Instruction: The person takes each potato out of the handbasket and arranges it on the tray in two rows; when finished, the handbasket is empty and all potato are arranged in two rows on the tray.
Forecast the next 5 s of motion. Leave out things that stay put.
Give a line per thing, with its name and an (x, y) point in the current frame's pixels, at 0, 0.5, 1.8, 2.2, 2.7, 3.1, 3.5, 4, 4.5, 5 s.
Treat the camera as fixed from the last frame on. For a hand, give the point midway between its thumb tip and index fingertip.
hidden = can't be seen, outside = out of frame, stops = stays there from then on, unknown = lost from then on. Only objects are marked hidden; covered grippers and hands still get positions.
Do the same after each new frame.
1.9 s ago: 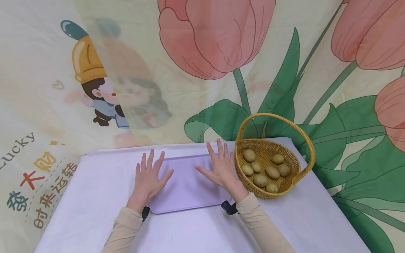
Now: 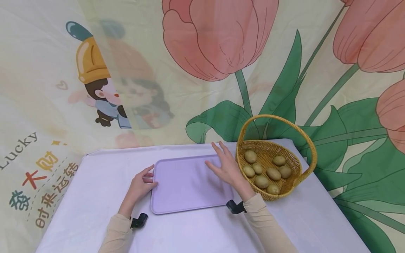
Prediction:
yellow-brown potato: (251, 157) (251, 157) (251, 157) (250, 157) (251, 157) (251, 154) (248, 150) (235, 152) (212, 158) (196, 164)
right hand: (208, 152) (221, 145) (251, 151) (249, 155) (252, 154) (252, 151) (249, 147) (235, 150) (212, 156) (195, 162)

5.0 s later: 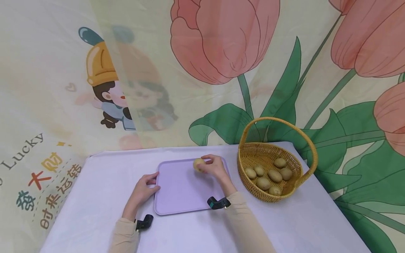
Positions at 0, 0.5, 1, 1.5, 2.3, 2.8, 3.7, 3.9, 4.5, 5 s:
yellow-brown potato: (199, 165) (182, 171) (174, 174) stops
right hand: (197, 163) (180, 169) (172, 171) (170, 173) (179, 163) (213, 155) (260, 160) (260, 163) (259, 167) (259, 167)

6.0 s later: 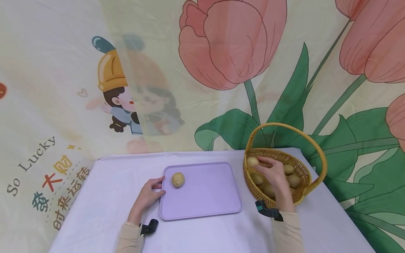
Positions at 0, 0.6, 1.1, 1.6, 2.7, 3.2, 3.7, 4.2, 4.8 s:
small yellow-brown potato: (252, 162) (229, 160) (205, 170) (194, 178) (188, 185) (188, 185) (189, 182) stops
right hand: (255, 161) (229, 160) (206, 170) (195, 178) (192, 179) (192, 181) (191, 181) (191, 181) (193, 178)

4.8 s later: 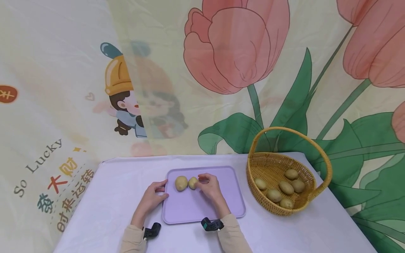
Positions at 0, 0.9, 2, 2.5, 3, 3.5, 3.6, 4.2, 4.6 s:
yellow-brown potato: (261, 184) (261, 184) (261, 184) (259, 183) (260, 179) (257, 173) (257, 172) (238, 169) (226, 173)
right hand: (196, 182) (222, 168) (262, 175) (258, 181) (259, 177) (258, 171) (258, 169) (237, 168) (226, 170)

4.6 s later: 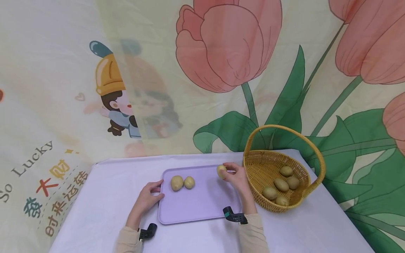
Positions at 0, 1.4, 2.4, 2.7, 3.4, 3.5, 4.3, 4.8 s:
yellow-brown potato: (221, 171) (201, 180) stops
right hand: (221, 169) (200, 176) (204, 174) (210, 170) (243, 166) (249, 168) (269, 181) (267, 186)

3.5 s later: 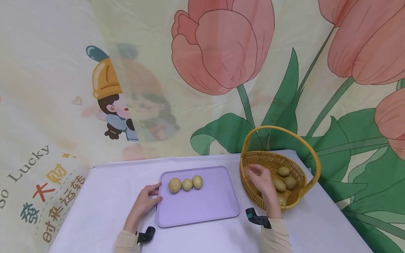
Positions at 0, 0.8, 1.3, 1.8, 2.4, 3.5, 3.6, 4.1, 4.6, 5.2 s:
yellow-brown potato: (267, 194) (267, 194) (263, 192) (262, 192) (262, 185) (251, 172) (249, 171) (235, 169) (218, 172) (210, 180)
right hand: (247, 169) (267, 181) (265, 186) (260, 190) (263, 181) (254, 169) (251, 169) (236, 166) (219, 170) (209, 177)

